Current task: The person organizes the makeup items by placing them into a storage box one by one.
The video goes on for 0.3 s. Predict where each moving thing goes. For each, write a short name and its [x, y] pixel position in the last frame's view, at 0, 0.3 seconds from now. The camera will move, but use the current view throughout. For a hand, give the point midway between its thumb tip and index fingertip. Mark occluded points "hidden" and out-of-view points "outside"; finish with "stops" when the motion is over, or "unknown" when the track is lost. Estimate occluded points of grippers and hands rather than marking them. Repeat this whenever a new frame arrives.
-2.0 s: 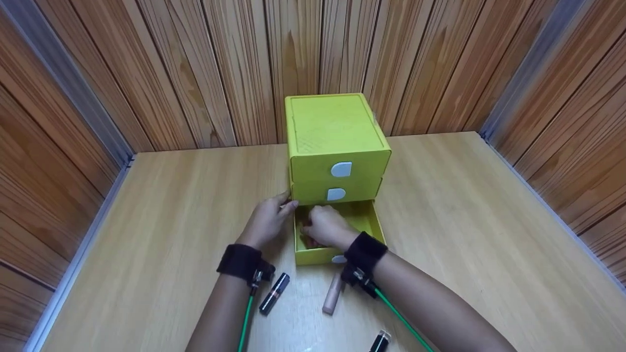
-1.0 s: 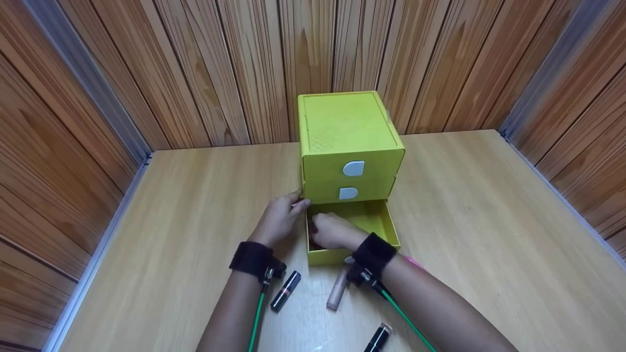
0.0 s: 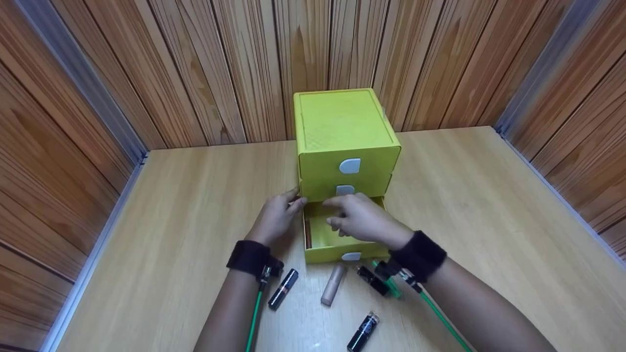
right hand: [330, 215] [350, 218]

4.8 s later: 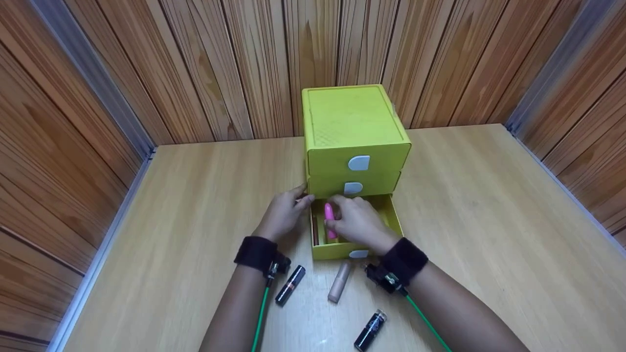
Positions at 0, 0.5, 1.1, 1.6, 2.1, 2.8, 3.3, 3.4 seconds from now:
pink lip balm tube: [330, 220] [326, 228] [321, 231] stops
right hand: [331, 215] [330, 231] [329, 237] [329, 236] [326, 226] [361, 221] [390, 244] [396, 251]

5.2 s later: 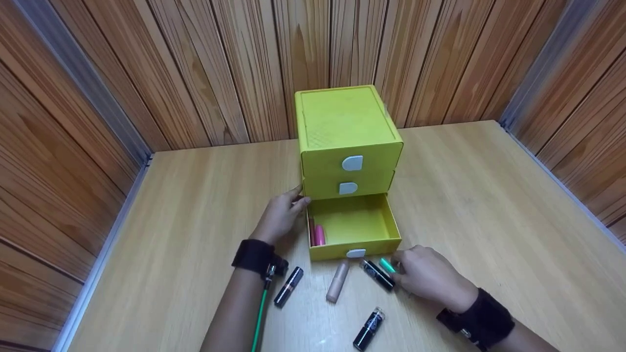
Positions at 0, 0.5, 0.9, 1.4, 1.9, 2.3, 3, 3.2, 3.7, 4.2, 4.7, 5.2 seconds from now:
green lip balm tube: [390, 270] [393, 262] [391, 253] [382, 236] [365, 218] [355, 217] [333, 223] [332, 225] [330, 229] stops
right hand: [395, 272] [396, 264] [395, 254] [387, 239] [366, 216] [355, 205] [335, 215] [333, 218] [331, 226] [329, 230] stops

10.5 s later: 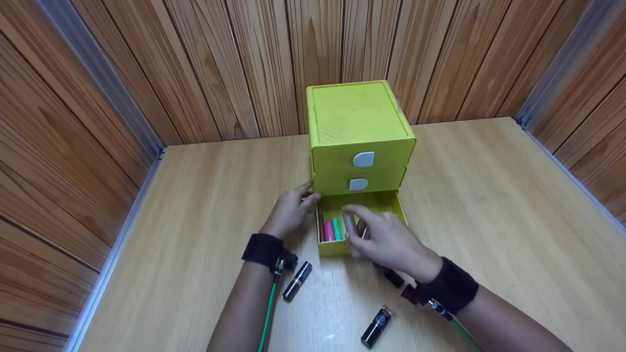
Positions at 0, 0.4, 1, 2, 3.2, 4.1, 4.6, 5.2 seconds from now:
beige lipstick tube: [351, 233] [351, 215] [349, 215] [347, 220] [345, 226] stops
black lipstick tube with clear tip: [389, 275] [389, 275] [389, 275] [389, 275] [389, 275] [389, 275] [389, 275] [290, 330]
right hand: [349, 224] [350, 206] [349, 209] [349, 217] [349, 225] [345, 223] [336, 235] [289, 344]

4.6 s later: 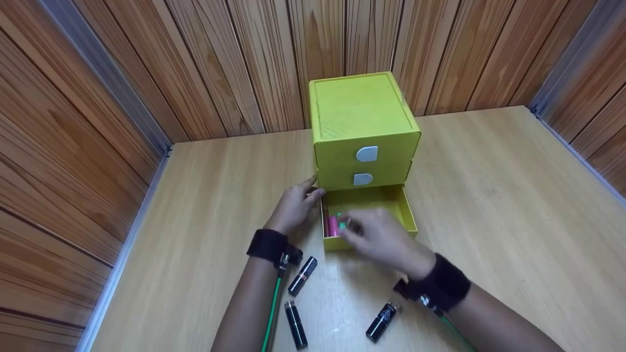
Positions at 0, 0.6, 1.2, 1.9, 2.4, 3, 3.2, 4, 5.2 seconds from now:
black lipstick tube with clear tip: [295, 325] [287, 328] [308, 320] [324, 298] [338, 264] [373, 279] [375, 253] [365, 205] [363, 220]
right hand: [340, 231] [294, 339] [308, 336] [320, 298] [334, 259] [367, 274] [370, 246] [366, 199] [363, 217]

